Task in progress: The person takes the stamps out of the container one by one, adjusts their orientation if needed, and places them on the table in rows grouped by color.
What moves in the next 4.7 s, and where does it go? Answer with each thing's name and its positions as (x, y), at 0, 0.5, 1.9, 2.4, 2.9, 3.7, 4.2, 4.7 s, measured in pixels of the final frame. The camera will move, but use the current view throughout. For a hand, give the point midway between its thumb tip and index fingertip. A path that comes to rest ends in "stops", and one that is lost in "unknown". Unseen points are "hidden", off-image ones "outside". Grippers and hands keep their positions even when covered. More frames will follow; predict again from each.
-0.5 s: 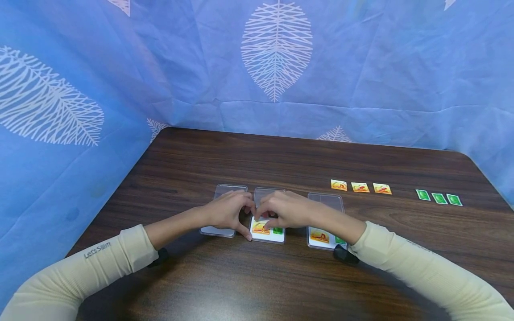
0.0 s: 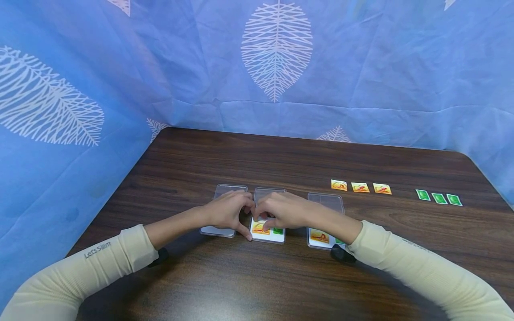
orange stamp: (261, 228) (261, 229) (261, 229) (266, 228) (282, 219) (305, 210) (317, 202) (323, 189)
right hand: (264, 228) (265, 228) (265, 226) (266, 222) (282, 214) (306, 205) (317, 196) (324, 183)

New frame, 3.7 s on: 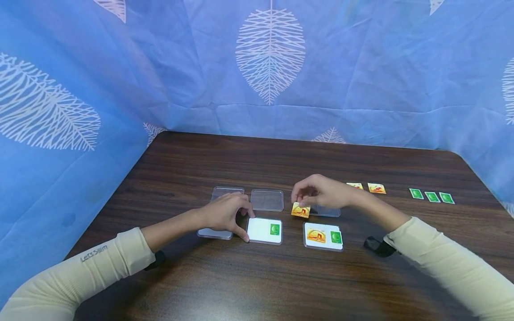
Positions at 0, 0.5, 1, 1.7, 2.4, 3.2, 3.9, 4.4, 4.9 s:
orange stamp: (300, 210) (312, 202) (318, 189) (317, 183) stops
right hand: (301, 205) (312, 196) (319, 184) (318, 178) (318, 178) (318, 178) (317, 178) (313, 178) (303, 192)

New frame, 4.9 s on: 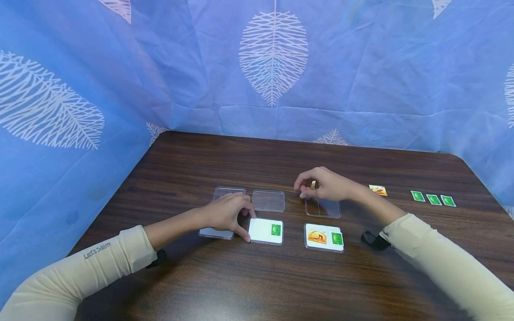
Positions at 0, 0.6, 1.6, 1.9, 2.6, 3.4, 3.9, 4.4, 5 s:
green stamp: (275, 230) (275, 230) (275, 230) (276, 229) (276, 231) (288, 221) (317, 215) (341, 210) (369, 207)
right hand: (304, 193) (294, 213) (280, 228) (280, 230) (280, 230) (293, 217) (320, 210) (345, 204) (373, 200)

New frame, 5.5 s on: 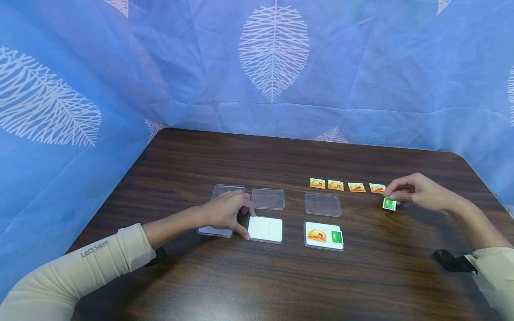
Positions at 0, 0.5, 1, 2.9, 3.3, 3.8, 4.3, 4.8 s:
green stamp: (390, 204) (405, 201) (427, 197) hidden hidden (462, 201) stops
left hand: (257, 229) (257, 229) (257, 229) (257, 228) (257, 229) (257, 229) (270, 225) (312, 231)
right hand: (396, 196) (412, 193) (433, 190) unknown

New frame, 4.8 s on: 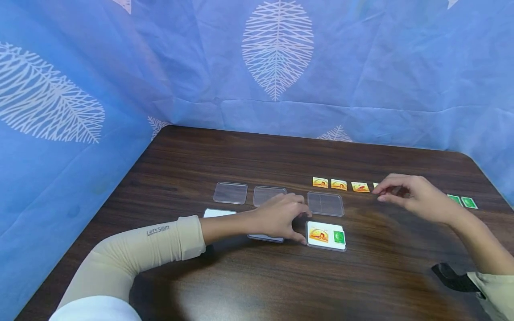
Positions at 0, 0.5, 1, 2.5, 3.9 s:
right hand: (383, 197) (345, 217) (324, 228) stops

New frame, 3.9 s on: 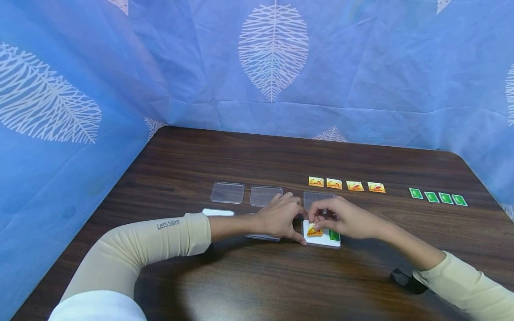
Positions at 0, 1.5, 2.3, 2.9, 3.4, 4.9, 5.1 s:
orange stamp: (315, 231) (381, 198) (395, 190) stops
right hand: (318, 227) (384, 191) (395, 185) (394, 184) (393, 181) (337, 233) (336, 235)

